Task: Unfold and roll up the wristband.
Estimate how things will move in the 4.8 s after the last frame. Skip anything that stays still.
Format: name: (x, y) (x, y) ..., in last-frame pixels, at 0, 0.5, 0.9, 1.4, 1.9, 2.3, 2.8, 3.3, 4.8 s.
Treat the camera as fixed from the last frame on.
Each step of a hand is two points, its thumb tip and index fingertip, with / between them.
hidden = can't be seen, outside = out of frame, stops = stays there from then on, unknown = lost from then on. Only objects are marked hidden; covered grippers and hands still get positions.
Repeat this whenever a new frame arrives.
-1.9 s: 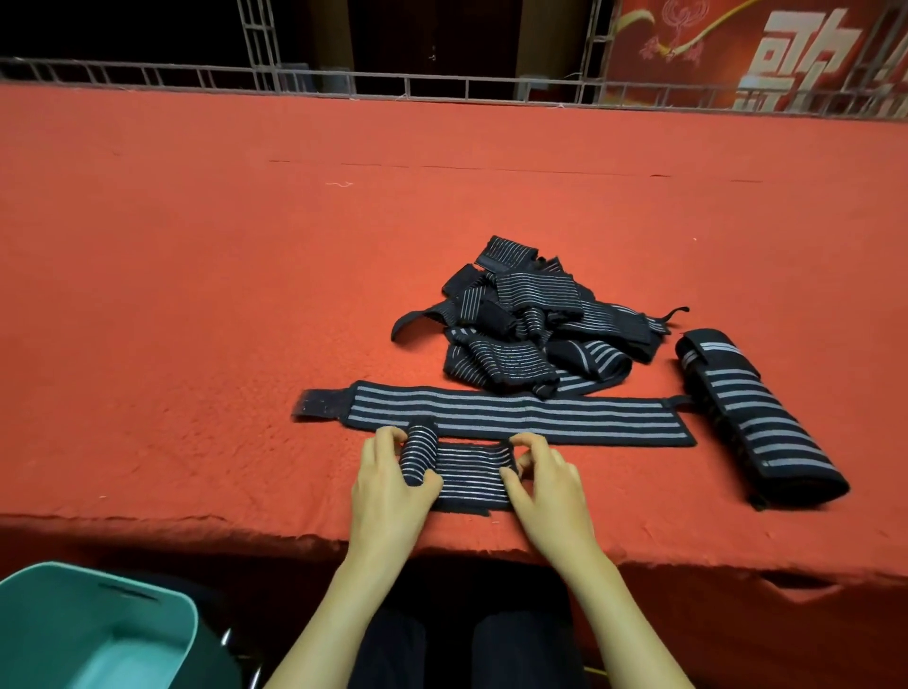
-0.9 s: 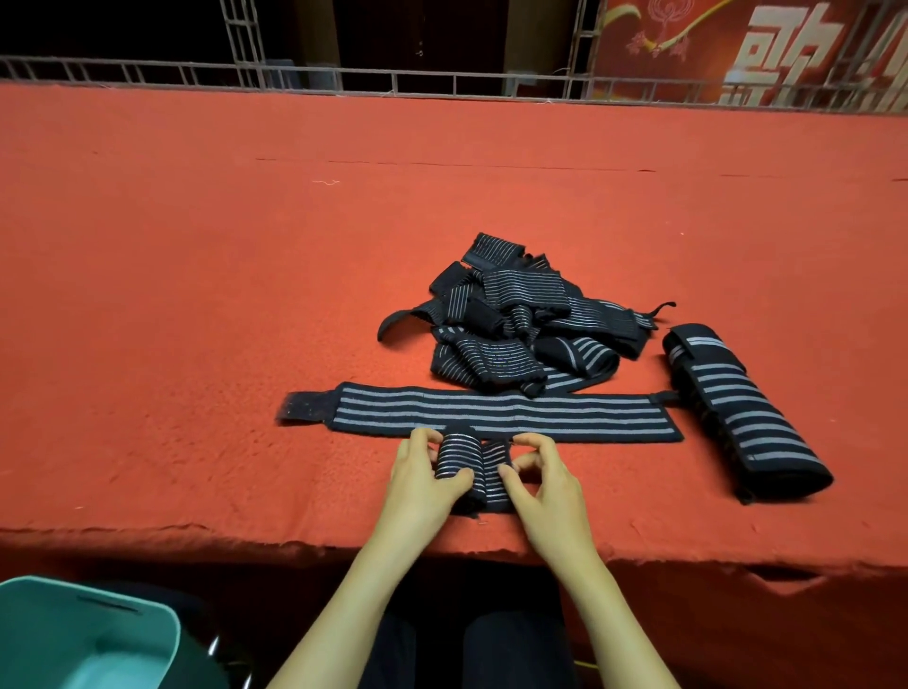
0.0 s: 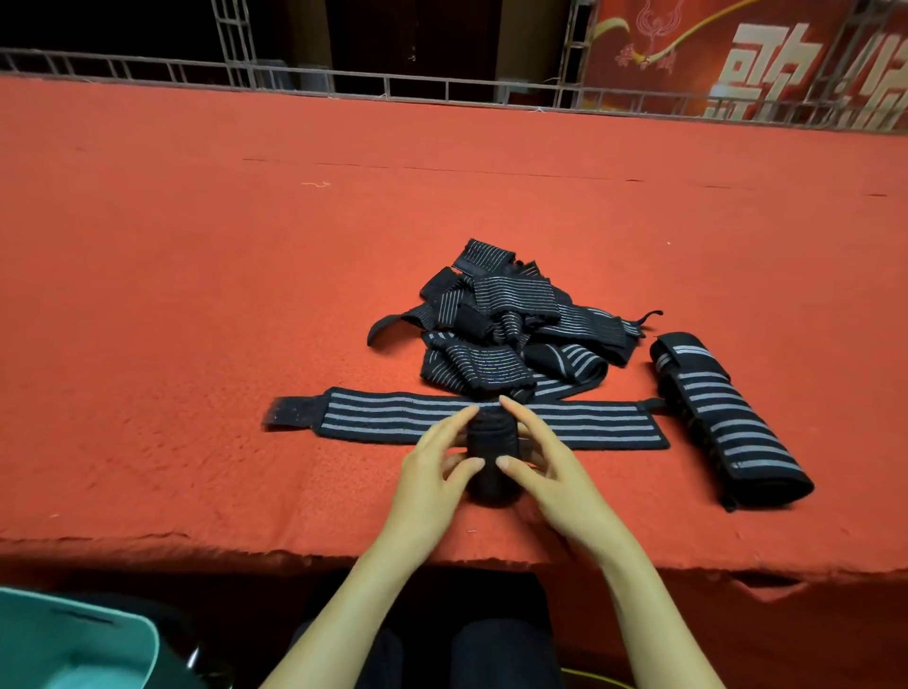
black thin-striped wristband: (492, 455) (481, 458) (470, 459) (287, 383) (205, 373) stops
black thin-striped wristband with frilled edges: (488, 367) (488, 367) (488, 367) (488, 367) (488, 367) (488, 367) (488, 367) (488, 367) (482, 338)
left hand: (475, 462)/(478, 406) (473, 470)/(487, 428) (446, 465)/(460, 412) (292, 398)/(269, 375) (195, 378)/(192, 361) (194, 372)/(190, 355) (402, 382)/(399, 359) (457, 393)/(447, 363) (456, 351)/(464, 341)
right hand: (499, 462)/(498, 401) (480, 476)/(485, 421) (476, 466)/(476, 414) (294, 391)/(305, 369) (218, 383)/(227, 351) (222, 385)/(230, 350) (440, 380)/(438, 343) (528, 401)/(542, 372) (525, 318)/(515, 326)

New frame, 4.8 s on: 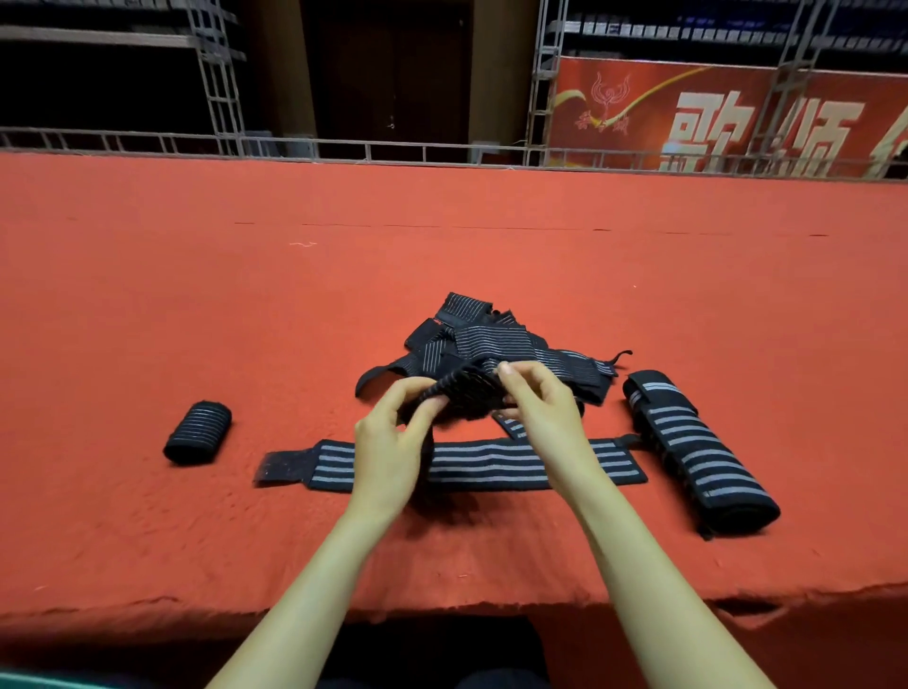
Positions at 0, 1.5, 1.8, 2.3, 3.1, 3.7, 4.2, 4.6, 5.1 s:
black thin-striped wristband with frilled edges: (461, 386) (426, 458) (444, 494) (444, 531) (462, 538) stops
left hand: (438, 400)/(445, 390) (317, 427)/(318, 430) (297, 464)/(301, 460) (284, 504)/(291, 502) (449, 531)/(448, 514) (445, 404)/(444, 396) (467, 390)/(458, 378) (431, 392)/(436, 382) (434, 397)/(441, 394)
right hand: (499, 366)/(491, 374) (513, 459)/(523, 428) (540, 462)/(555, 429) (534, 498)/(568, 464) (494, 516)/(491, 493) (486, 387)/(491, 368) (479, 371)/(488, 331) (473, 377)/(485, 340) (485, 351)/(481, 320)

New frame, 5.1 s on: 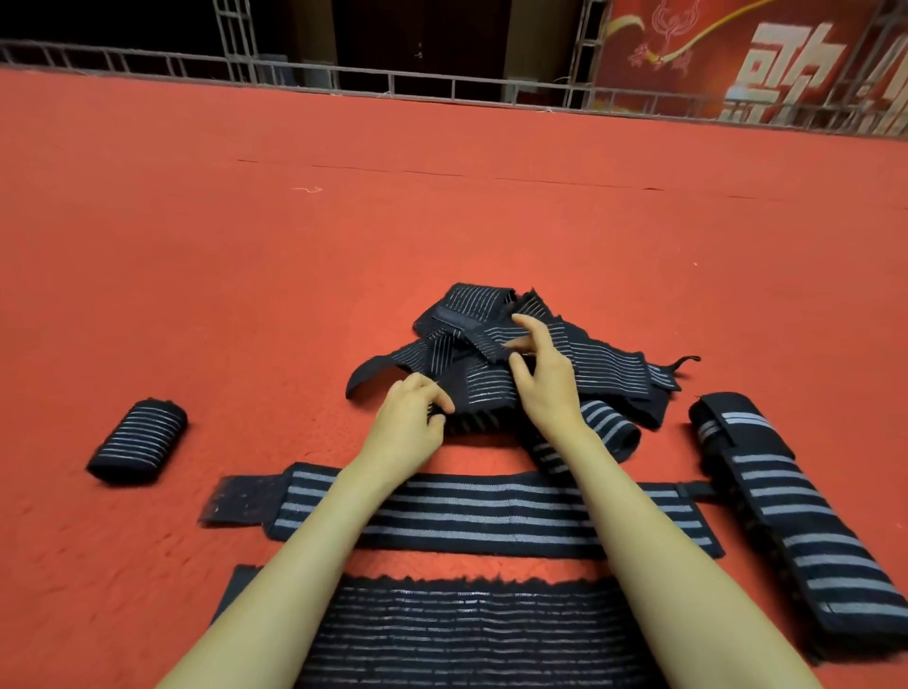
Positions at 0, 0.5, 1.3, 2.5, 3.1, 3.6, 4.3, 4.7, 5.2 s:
black thin-striped wristband with velcro patch: (532, 358) (536, 357) (537, 362) (497, 458) (488, 442) (565, 434) (567, 430) (537, 447) (496, 437)
left hand: (444, 414)/(454, 410) (508, 379)/(497, 345) (496, 348)/(493, 345) (368, 509)/(384, 500) (402, 494)/(409, 470) (561, 462)/(528, 435) (523, 461)/(522, 459) (447, 456)/(449, 460) (461, 443)/(449, 445)
right hand: (515, 356)/(514, 314) (522, 376)/(509, 327) (568, 363)/(579, 338) (541, 473)/(569, 391) (573, 456)/(556, 420) (578, 490)/(598, 454) (600, 405)/(594, 372) (610, 400)/(633, 390) (510, 480)/(553, 398)

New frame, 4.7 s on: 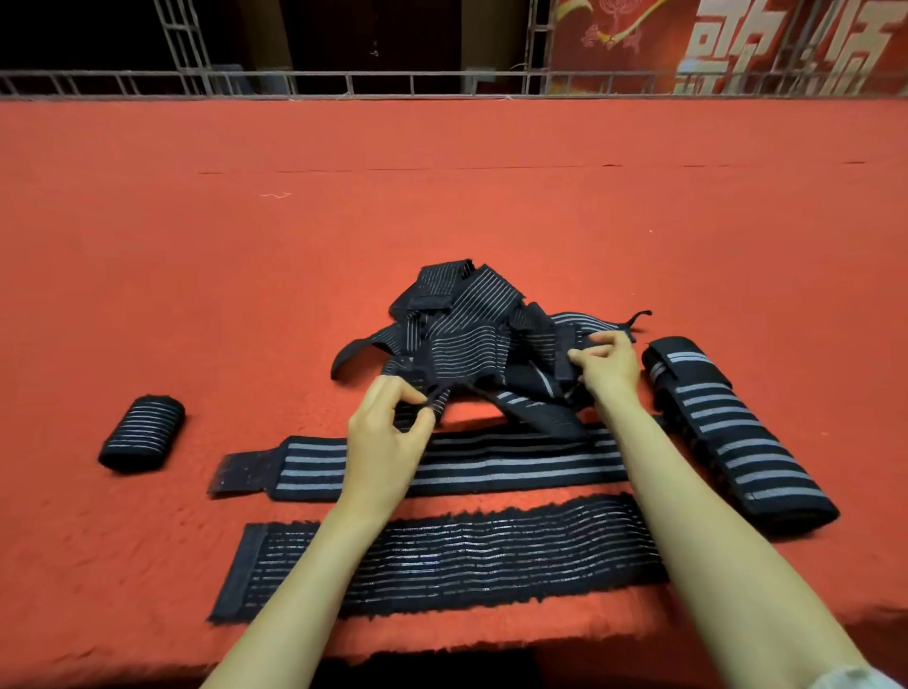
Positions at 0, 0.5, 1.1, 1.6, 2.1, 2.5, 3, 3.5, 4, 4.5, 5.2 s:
black thin-striped wristband with velcro patch: (504, 398) (459, 381) (443, 453) (438, 533) (433, 559) (432, 557) (446, 557) (445, 557) (448, 559) (448, 564) (480, 559)
left hand: (422, 409)/(422, 410) (427, 387)/(415, 388) (268, 467)/(254, 421) (261, 540)/(251, 509) (265, 562)/(254, 532) (275, 571)/(256, 542) (248, 566)/(246, 543) (236, 569)/(226, 541) (224, 562)/(225, 546) (249, 573)/(247, 555) (277, 566)/(286, 546)
right hand: (569, 355)/(589, 343) (478, 422)/(508, 347) (615, 420)/(635, 394) (637, 485)/(659, 446) (633, 530)/(644, 482) (510, 569)/(495, 515) (308, 602)/(314, 520) (305, 611)/(319, 508) (317, 609)/(304, 536) (314, 615)/(304, 566) (363, 614)/(373, 553)

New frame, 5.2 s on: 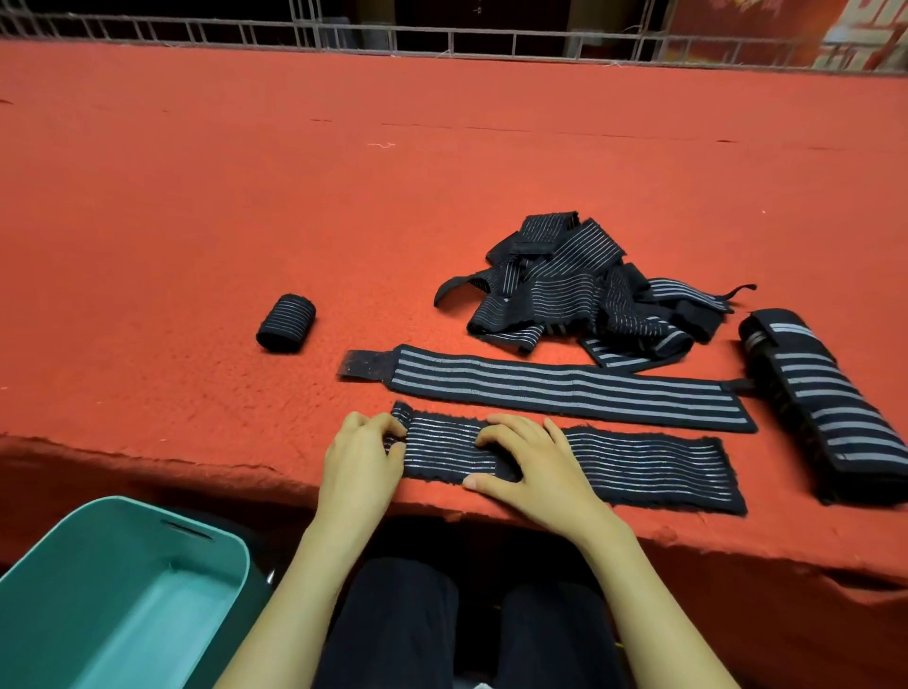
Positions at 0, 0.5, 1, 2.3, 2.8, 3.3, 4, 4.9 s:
black thin-striped wristband with velcro patch: (567, 460) (581, 461) (537, 455) (586, 462) (506, 455) (520, 457) (521, 455) (548, 458)
left hand: (396, 435)/(402, 423) (428, 435)/(432, 429) (420, 443)/(417, 427) (468, 446)/(457, 428) (411, 439)/(404, 416) (441, 429)/(453, 422) (452, 443)/(440, 424) (500, 458)/(488, 430)
right hand: (469, 477)/(472, 443) (476, 480)/(479, 442) (503, 485)/(512, 452) (493, 491)/(514, 451) (467, 480)/(477, 444) (498, 484)/(506, 450) (501, 487)/(511, 450) (533, 492)/(542, 452)

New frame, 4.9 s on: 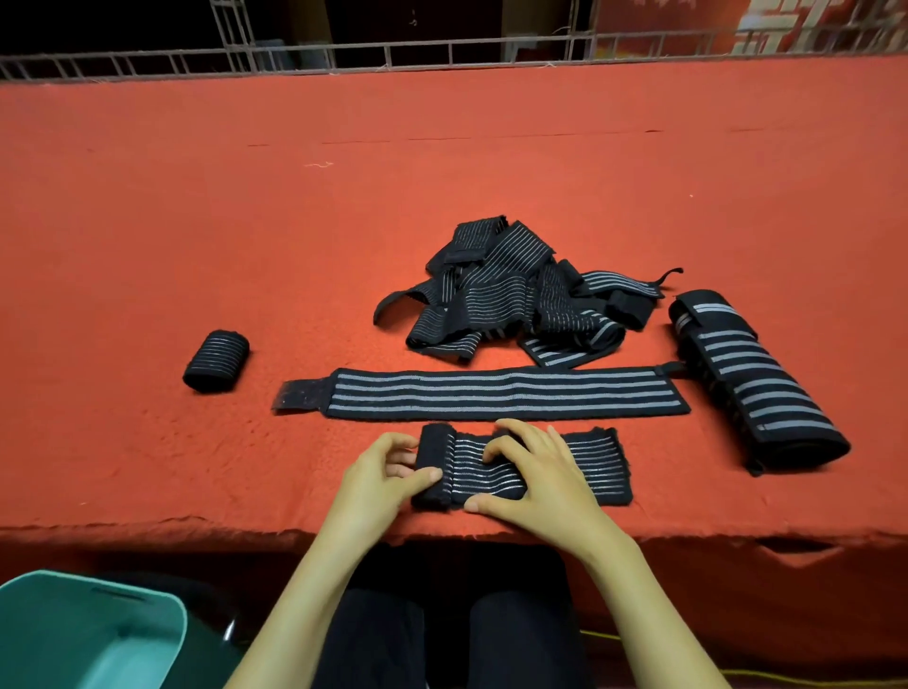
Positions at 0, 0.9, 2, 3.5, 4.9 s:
black thin-striped wristband with velcro patch: (485, 467) (398, 473) (441, 468) (399, 460) (428, 442)
left hand: (438, 474)/(423, 447) (359, 473)/(345, 457) (410, 473)/(394, 439) (386, 455)/(362, 431) (426, 464)/(424, 406)
right hand: (470, 505)/(481, 461) (407, 512)/(426, 474) (487, 503)/(496, 455) (438, 449)/(444, 426) (437, 455)/(434, 400)

